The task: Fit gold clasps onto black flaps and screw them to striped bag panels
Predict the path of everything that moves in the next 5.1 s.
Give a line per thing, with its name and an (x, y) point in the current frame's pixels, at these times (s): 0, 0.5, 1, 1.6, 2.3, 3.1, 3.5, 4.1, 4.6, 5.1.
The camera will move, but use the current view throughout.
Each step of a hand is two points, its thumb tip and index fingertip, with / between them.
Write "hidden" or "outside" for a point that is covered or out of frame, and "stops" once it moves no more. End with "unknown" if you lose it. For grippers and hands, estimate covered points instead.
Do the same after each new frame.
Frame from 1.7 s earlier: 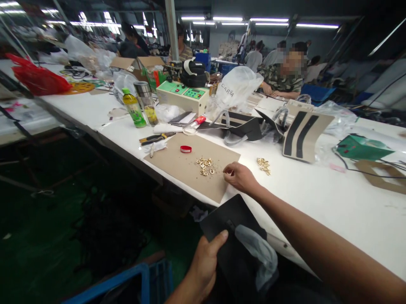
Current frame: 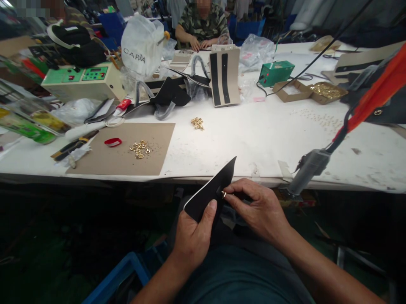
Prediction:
black and beige striped bag panel with handle: (212, 198) (213, 196) (203, 201) (216, 229) (259, 251) (238, 201) (237, 205) (232, 203) (234, 185) (234, 173)
gold clasp: (224, 193) (219, 192) (210, 197) (219, 224) (252, 233) hidden hidden hidden hidden hidden
left hand: (214, 201)/(215, 191) (215, 205)/(216, 194) (208, 216)/(210, 201) (240, 283)/(220, 228) (240, 243)/(247, 239) (231, 173)/(228, 166) (228, 168)/(226, 157) (229, 167)/(231, 163) stops
right hand: (227, 196)/(225, 195) (223, 195)/(220, 196) (219, 210)/(211, 199) (239, 243)/(221, 231) (265, 248)/(256, 239) (236, 172)/(236, 177) (235, 167)/(236, 171) (237, 167)/(239, 159) (309, 117)/(307, 119) (288, 112)/(287, 113)

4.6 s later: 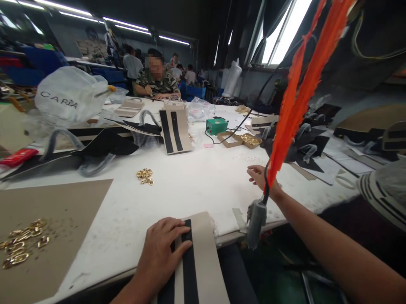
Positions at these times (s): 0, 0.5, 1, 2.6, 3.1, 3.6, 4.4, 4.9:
black and beige striped bag panel with handle: (195, 270) (194, 247) (193, 264) outside outside outside outside outside
left hand: (186, 241)/(189, 231) (185, 241)/(187, 231) (186, 242)/(189, 232) (193, 248)/(191, 237) stops
right hand: (249, 170)/(248, 170) (234, 160)/(234, 160) (234, 166)/(234, 168) unknown

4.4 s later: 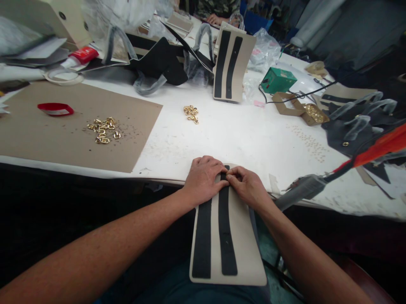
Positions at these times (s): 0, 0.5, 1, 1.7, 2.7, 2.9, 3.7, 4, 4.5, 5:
gray electric screwdriver: (299, 191) (299, 191) (298, 190) (284, 151) (278, 149) (274, 149) (275, 151) (275, 152) (279, 151) (279, 151)
right hand: (229, 176)/(228, 177) (248, 179)/(247, 178) (284, 188)/(286, 192) (247, 150)/(254, 157) (241, 153)/(249, 158) (235, 156)/(244, 159) unknown

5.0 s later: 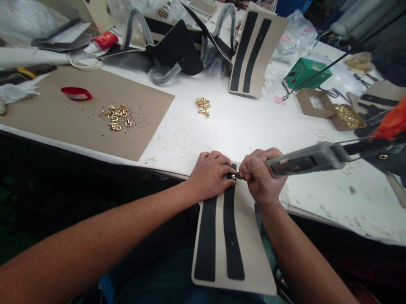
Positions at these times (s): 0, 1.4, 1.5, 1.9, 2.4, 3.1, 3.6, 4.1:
black and beige striped bag panel with handle: (232, 228) (229, 228) (229, 229) (229, 228) (228, 224) (229, 223) (224, 253) (223, 228)
gray electric screwdriver: (299, 160) (309, 173) (311, 173) hidden (331, 217) (341, 223) stops
left hand: (235, 182)/(234, 175) (239, 184)/(238, 176) (239, 185)/(237, 175) (238, 184)/(239, 177) (238, 184)/(239, 178) (238, 185)/(239, 178) (237, 201)/(234, 178) (224, 192)/(220, 184)
right hand: (250, 158)/(258, 167) (249, 169)/(256, 166) (251, 172)/(256, 164) (382, 168)/(341, 137) (313, 208)/(304, 203) (280, 233)/(270, 221) (239, 248)/(228, 222) unknown

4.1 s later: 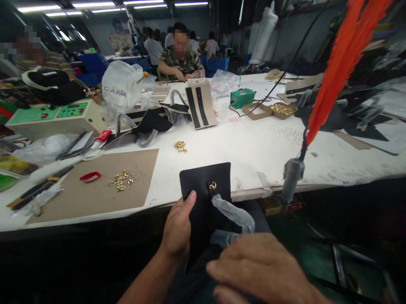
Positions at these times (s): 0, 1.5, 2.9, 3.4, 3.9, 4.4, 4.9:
black and beige striped bag panel with handle: (206, 215) (219, 235) (134, 252) (123, 267) (125, 259) (145, 250) (193, 223)
gold clasp: (213, 185) (222, 202) hidden hidden hidden hidden hidden
gold clasp: hidden hidden hidden (124, 189) (127, 186) (151, 182) (201, 209)
left hand: (195, 191)/(198, 190) (211, 203)/(220, 196) (113, 258)/(133, 245) (108, 274)/(121, 259) (108, 262)/(125, 247) (129, 250)/(140, 235) (194, 226)/(193, 214)
right hand: (218, 275)/(206, 261) (226, 194)/(221, 185) (110, 303)/(120, 293) (125, 194)/(125, 189) (127, 185)/(130, 188) (153, 183)/(158, 185) (205, 213)/(203, 212)

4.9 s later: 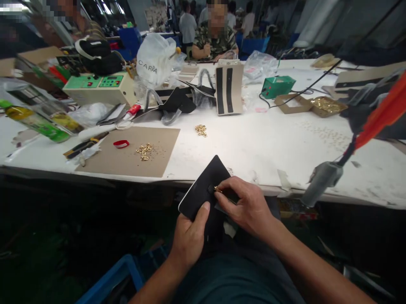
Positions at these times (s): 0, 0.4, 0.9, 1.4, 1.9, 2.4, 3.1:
black and beige striped bag panel with handle: (206, 199) (217, 200) (225, 200) (216, 205) (222, 216) (233, 245) (237, 205)
gold clasp: (216, 188) (230, 193) (231, 196) (223, 197) (222, 207) (236, 239) hidden
left hand: (207, 201)/(206, 191) (219, 204)/(218, 192) (223, 212)/(225, 205) (220, 216)/(224, 206) (238, 266)/(224, 212) (222, 231)/(207, 198) (235, 185)/(232, 179)
right hand: (219, 193)/(217, 191) (233, 196)/(231, 196) (236, 198)/(234, 202) (227, 202)/(223, 200) (229, 228)/(222, 207) (251, 253)/(237, 238) (242, 186)/(241, 190)

